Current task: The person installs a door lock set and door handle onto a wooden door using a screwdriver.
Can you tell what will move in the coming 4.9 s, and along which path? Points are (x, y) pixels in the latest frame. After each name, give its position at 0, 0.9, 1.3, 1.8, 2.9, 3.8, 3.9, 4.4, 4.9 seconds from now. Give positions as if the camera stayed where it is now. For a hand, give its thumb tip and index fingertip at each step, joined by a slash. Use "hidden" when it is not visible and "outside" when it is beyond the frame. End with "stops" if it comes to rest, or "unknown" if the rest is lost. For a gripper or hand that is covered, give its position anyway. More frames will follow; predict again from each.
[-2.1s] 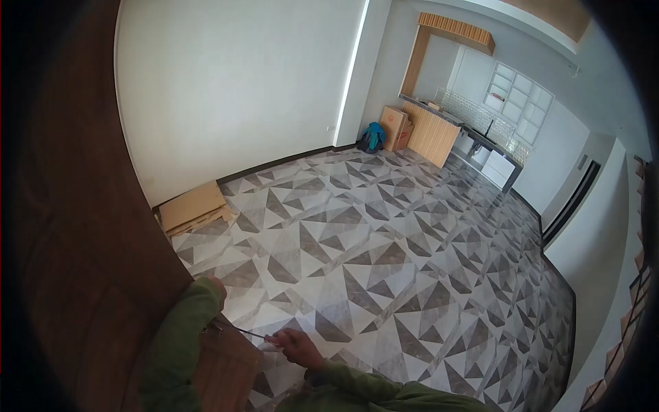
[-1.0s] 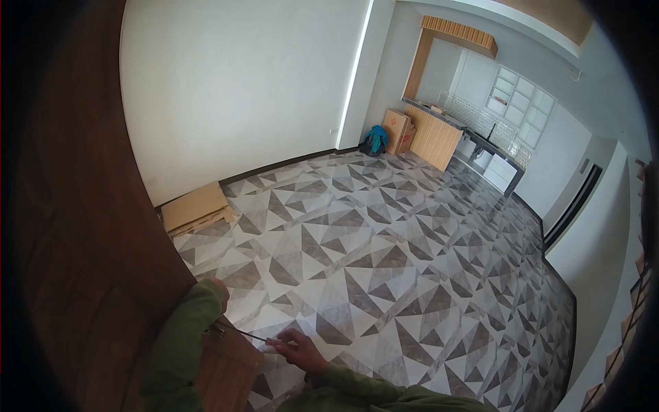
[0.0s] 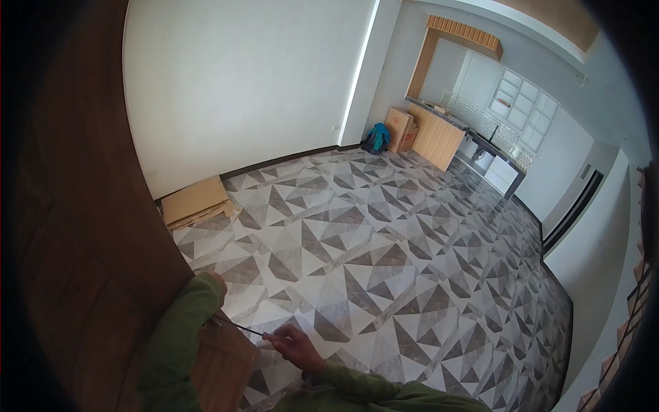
brass door lock assembly: (212, 324) (210, 325) (211, 324) (211, 322) (197, 321) stops
wooden panel door: (89, 276) (88, 278) (89, 273) (86, 296) (67, 299) stops
left hand: (212, 306)/(211, 298) (211, 305)/(211, 298) (211, 304)/(210, 298) (212, 303)/(209, 298) (201, 305)/(205, 310) stops

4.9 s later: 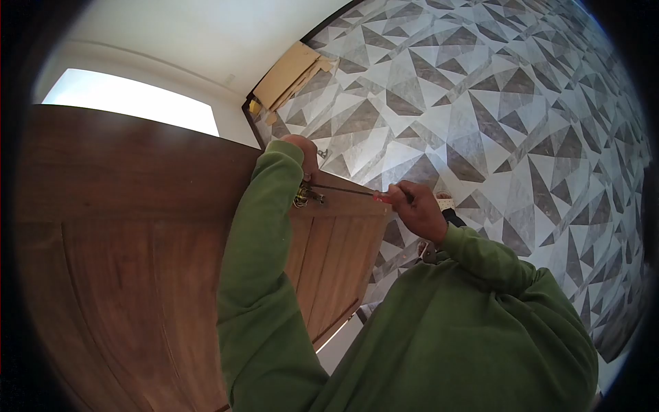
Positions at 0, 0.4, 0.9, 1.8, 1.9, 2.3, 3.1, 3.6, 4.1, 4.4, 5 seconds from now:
red-handled screwdriver: (369, 195) (370, 198) (366, 205) (366, 199) (365, 203) (371, 204) (371, 205) (385, 209) (376, 225) (377, 222) (377, 216)
wooden panel door: (165, 253) (164, 255) (166, 259) (173, 259) (173, 260) (174, 259) (176, 262) (188, 256) (210, 263) stops
left hand: (304, 180)/(314, 180) (300, 175)/(310, 176) (301, 176)/(310, 177) (302, 174)/(312, 175) (302, 175)/(312, 176) (305, 174)/(314, 176) (307, 174)/(313, 175) (340, 145)/(347, 128) (310, 211)/(317, 198) (313, 208)/(318, 196) (321, 204)/(318, 194)
right hand: (385, 198)/(388, 194) (386, 195)/(384, 201) (378, 211)/(379, 210) (376, 212)/(378, 198) (378, 209)/(380, 204) (379, 215)/(378, 197) (383, 207)/(376, 214) (402, 217)/(395, 216) (395, 234)/(387, 220) (394, 231)/(387, 217) (398, 228)/(391, 212)

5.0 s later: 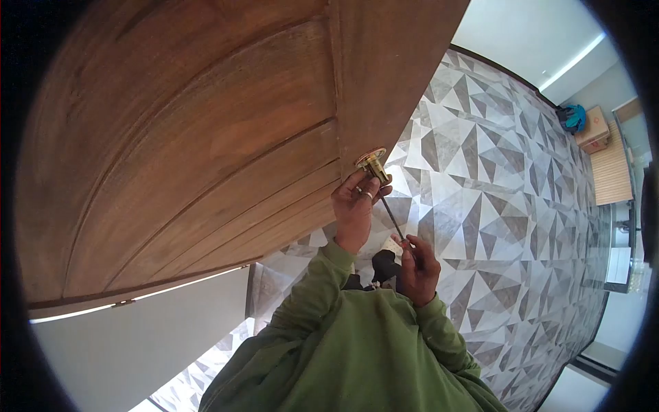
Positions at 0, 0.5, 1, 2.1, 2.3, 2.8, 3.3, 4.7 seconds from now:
wooden panel door: (247, 129) (245, 135) (246, 139) stops
left hand: (375, 179)/(378, 169) (373, 178)/(378, 168) (373, 177)/(377, 167) (370, 173)/(374, 168) stops
right hand: (406, 252)/(411, 236) (405, 248)/(407, 235) (407, 253)/(414, 235) (405, 259)/(403, 255) (416, 255)/(418, 254) (415, 252)/(407, 257) (413, 251)/(406, 263) (406, 256)/(406, 256)

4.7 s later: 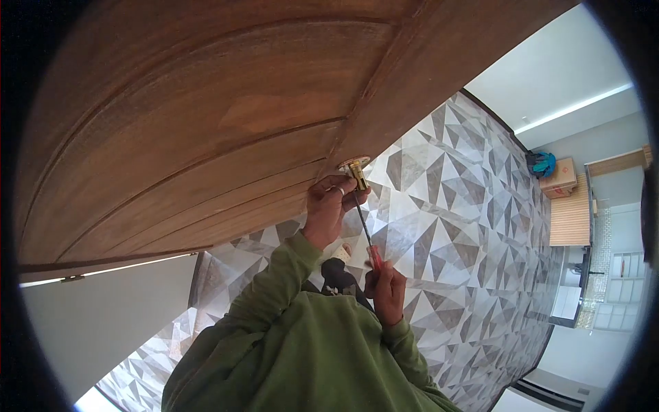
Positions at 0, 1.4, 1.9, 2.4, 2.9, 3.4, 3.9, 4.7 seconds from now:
right hand: (371, 268)/(369, 268) (387, 259)/(376, 260) (374, 261)/(365, 261) (375, 261)/(362, 266) (381, 255)/(369, 254) stops

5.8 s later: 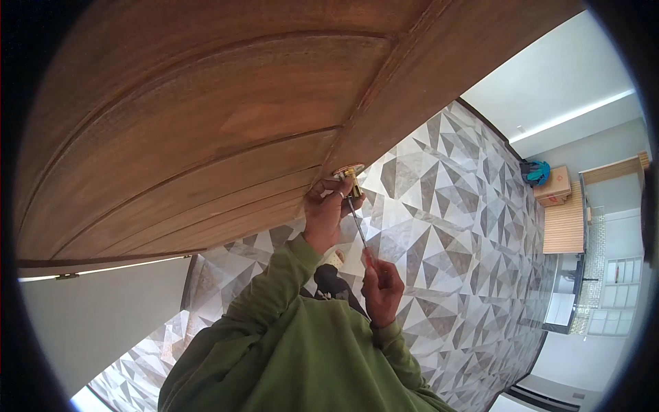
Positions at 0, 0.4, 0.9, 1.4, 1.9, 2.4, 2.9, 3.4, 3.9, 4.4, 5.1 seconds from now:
left hand: (345, 180)/(348, 180) (346, 181)/(348, 183) (354, 181)/(360, 183) (355, 178)/(362, 185) (354, 177)/(364, 180) (352, 176)/(363, 181) stops
right hand: (381, 265)/(368, 264) (376, 264)/(374, 259) (369, 265)/(369, 259) (376, 264)/(374, 258) (371, 267)/(377, 255) (368, 268)/(375, 255) (386, 259)/(371, 259) (378, 262)/(377, 252) (373, 263)/(378, 250) (379, 253)/(364, 254) (379, 258)/(367, 256)

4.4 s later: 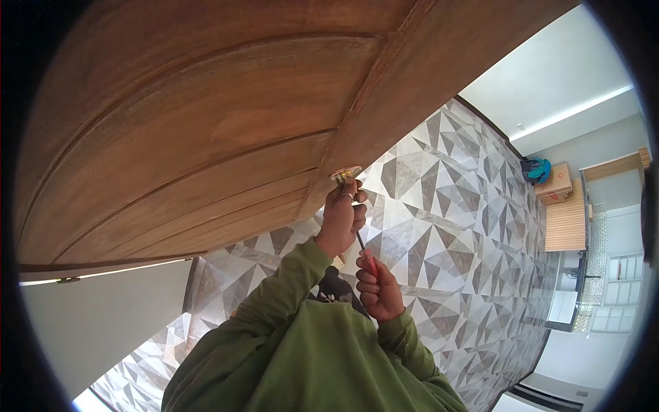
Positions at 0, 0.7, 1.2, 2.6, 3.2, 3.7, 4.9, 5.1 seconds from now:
wooden panel door: (238, 134) (236, 131) (235, 133) (231, 125) (230, 124) (224, 117) (212, 94) (213, 96)

